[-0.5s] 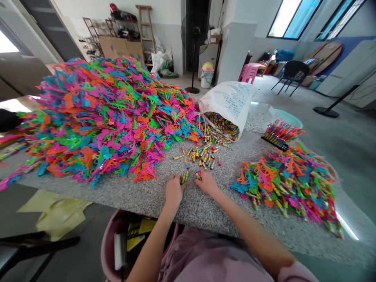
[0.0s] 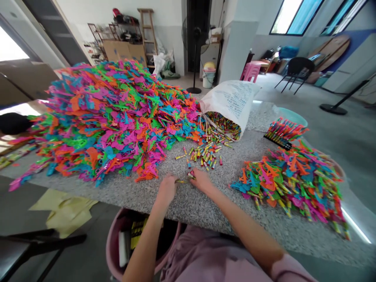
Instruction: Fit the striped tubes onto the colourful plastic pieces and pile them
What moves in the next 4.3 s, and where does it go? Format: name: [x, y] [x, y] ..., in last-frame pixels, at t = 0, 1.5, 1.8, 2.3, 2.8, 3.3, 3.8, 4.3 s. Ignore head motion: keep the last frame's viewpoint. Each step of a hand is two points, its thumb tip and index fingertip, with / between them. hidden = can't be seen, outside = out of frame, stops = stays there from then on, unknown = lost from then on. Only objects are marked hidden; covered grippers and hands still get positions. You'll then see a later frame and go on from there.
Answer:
bunch of striped tubes: [191, 175] [198, 173] [207, 167] [211, 174] [212, 182] [218, 181] [232, 186] [247, 192]
orange and pink plastic piece: hidden hidden hidden hidden hidden [174, 171] [213, 188] [223, 189]
left hand: [178, 182]/[180, 183] [201, 173]/[201, 173] [202, 173]/[205, 170] [205, 175]/[205, 167] [179, 169]/[171, 160] [179, 173]/[173, 166] [219, 188]/[210, 185] [231, 187]/[225, 187]
right hand: [192, 180]/[191, 176] [215, 167]/[211, 164] [206, 171]/[206, 166] [205, 177]/[208, 166] [207, 185]/[208, 176] [211, 181]/[211, 177] [224, 189]/[225, 185] [238, 193]/[237, 190]

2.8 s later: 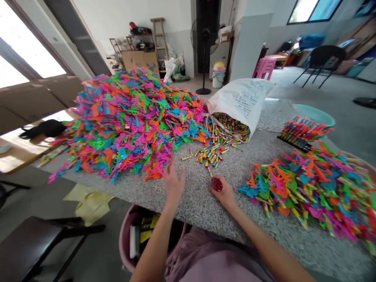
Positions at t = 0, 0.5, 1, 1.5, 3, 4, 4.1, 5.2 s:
bunch of striped tubes: [217, 184] [222, 183] [236, 190] [252, 198] [269, 198] [243, 188] [244, 190] [255, 205]
orange and pink plastic piece: hidden [178, 172] [215, 191] [226, 193] [243, 186] [222, 193] [222, 191] [228, 197]
left hand: [183, 170]/[176, 161] [183, 174]/[178, 167] [221, 191]/[213, 187] [234, 191]/[228, 190] [247, 191]/[240, 180] [226, 195]/[222, 192] [226, 195]/[221, 191] [239, 200]/[235, 197]
right hand: [211, 187]/[212, 178] [214, 184]/[215, 180] [227, 193]/[229, 188] [241, 198]/[240, 194] [265, 196]/[262, 189] [231, 190]/[232, 186] [232, 193]/[233, 189] [246, 204]/[243, 201]

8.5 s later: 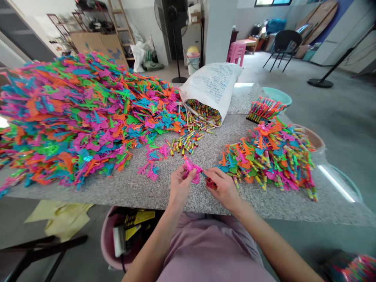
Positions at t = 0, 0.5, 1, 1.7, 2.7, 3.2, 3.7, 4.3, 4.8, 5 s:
bunch of striped tubes: [211, 183] [227, 182] [209, 188] [205, 178] [215, 182] [223, 175] [213, 191] [200, 187] [210, 181] [228, 185]
pink plastic piece: [193, 170] [213, 180] hidden hidden hidden hidden hidden hidden hidden hidden
pink and blue plastic piece: [152, 171] [152, 171] [164, 172] [182, 174] [194, 174] [213, 173] stops
slim pink plastic piece: [143, 169] [143, 169] [143, 169] [143, 169] [143, 169] [156, 173] [169, 177] [145, 176] [198, 176] [219, 175]
left hand: [198, 170]/[196, 170] [196, 155]/[199, 148] [165, 162]/[155, 154] [184, 167]/[189, 164] [200, 171]/[197, 170] [178, 177]/[168, 168] [174, 179]/[173, 171] [150, 177]/[144, 170] [202, 189]/[200, 172] [181, 162]/[173, 150]
right hand: [209, 183]/[201, 173] [229, 183]/[225, 176] [211, 191]/[203, 183] [196, 173]/[199, 172] [207, 180]/[204, 176] [222, 172]/[218, 169] [205, 183]/[204, 182] [193, 187]/[192, 184] [200, 179]/[199, 180] [214, 183]/[216, 185]

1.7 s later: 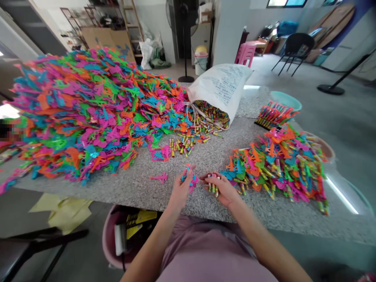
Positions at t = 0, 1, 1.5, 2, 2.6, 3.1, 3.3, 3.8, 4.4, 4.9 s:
bunch of striped tubes: [213, 183] [224, 188] [232, 180] [221, 197] [207, 191] [218, 185] [237, 192] [352, 202] [203, 192] [185, 167]
pink and blue plastic piece: [190, 177] [202, 178] [221, 177] [220, 174] stops
slim pink plastic piece: [160, 178] [160, 178] [168, 179] [176, 179] [151, 175] [207, 182] [227, 182] [334, 181] hidden hidden
bright pink plastic piece: [164, 153] [164, 153] [164, 153] [164, 153] [164, 153] [164, 153] [164, 153] [173, 157] [170, 161] [172, 161]
blue and pink plastic piece: [157, 155] [157, 155] [157, 155] [157, 155] [157, 155] [157, 155] [157, 155] [161, 158] [164, 162] [164, 162]
left hand: [192, 170]/[196, 167] [209, 176]/[206, 173] [184, 179]/[174, 169] [180, 180]/[179, 172] [155, 177]/[149, 170] [210, 194]/[208, 175] [188, 163]/[180, 151] [178, 164]/[175, 161] [149, 203]/[150, 205] [153, 224]/[151, 231]
right hand: [205, 178]/[207, 176] [216, 185]/[212, 181] [230, 178]/[226, 174] [213, 188]/[211, 186] [200, 191]/[198, 187] [207, 183]/[207, 183] [222, 188]/[224, 191] [336, 187]/[337, 188] [191, 195]/[193, 194] [177, 166]/[180, 169]

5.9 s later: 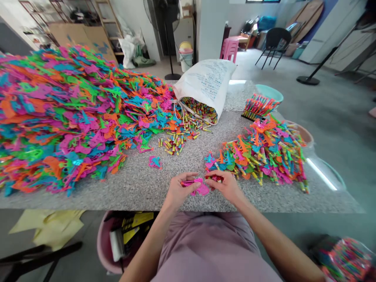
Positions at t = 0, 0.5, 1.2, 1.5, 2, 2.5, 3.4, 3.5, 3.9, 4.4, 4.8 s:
bunch of striped tubes: [216, 179] [217, 181] [217, 192] [220, 185] [216, 172] [213, 178] [215, 185] [218, 181] [222, 171] [196, 183] [189, 168]
bright pink plastic piece: [197, 186] [196, 182] [198, 184] [199, 179] [207, 158] [209, 156] [209, 156] [209, 156] hidden hidden hidden
blue and pink plastic piece: [154, 162] [154, 162] [154, 162] [154, 162] [173, 168] [194, 180] [195, 183] [200, 178] [211, 174] hidden hidden
pink and green plastic piece: hidden hidden hidden hidden hidden hidden hidden hidden hidden [139, 146] [150, 167]
left hand: [202, 184]/[198, 176] [201, 182]/[195, 173] [205, 183]/[202, 185] [203, 179]/[198, 171] [174, 174]/[174, 166] [194, 178]/[191, 171] [200, 182]/[199, 183] [199, 177]/[197, 175] [178, 153]/[172, 149] [151, 151]/[149, 147] [157, 165]/[151, 162]
right hand: [206, 180]/[205, 178] [207, 183]/[204, 181] [209, 188]/[208, 194] [212, 181]/[211, 184] [207, 169]/[210, 166] [202, 179]/[200, 172] [205, 185]/[199, 187] [208, 179]/[203, 180] [213, 167]/[215, 167] [191, 178]/[192, 177] [182, 168]/[183, 159]

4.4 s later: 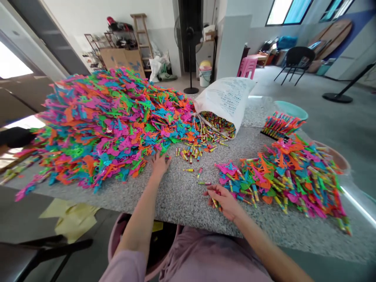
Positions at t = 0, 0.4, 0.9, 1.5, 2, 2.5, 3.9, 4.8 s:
bunch of striped tubes: [214, 198] [206, 180] [218, 193] [231, 196] [230, 196] [230, 200] [221, 192] [224, 196]
pink and green plastic piece: [160, 153] [168, 174] [193, 185] [214, 197] [214, 197] [214, 198] hidden hidden
green and pink plastic piece: hidden hidden hidden hidden hidden hidden [201, 189] [208, 192]
left hand: [169, 159]/[168, 154] [175, 173]/[169, 169] [197, 187]/[191, 177] [220, 201]/[220, 198] [221, 200]/[220, 200] [221, 198]/[220, 196] [202, 184]/[199, 186] [206, 185]/[204, 185]
right hand: [210, 192]/[209, 190] [200, 180]/[201, 171] [214, 190]/[210, 185] [227, 196]/[221, 194] [227, 197]/[220, 193] [228, 201]/[219, 197] [213, 191]/[210, 186] [220, 195]/[217, 191]

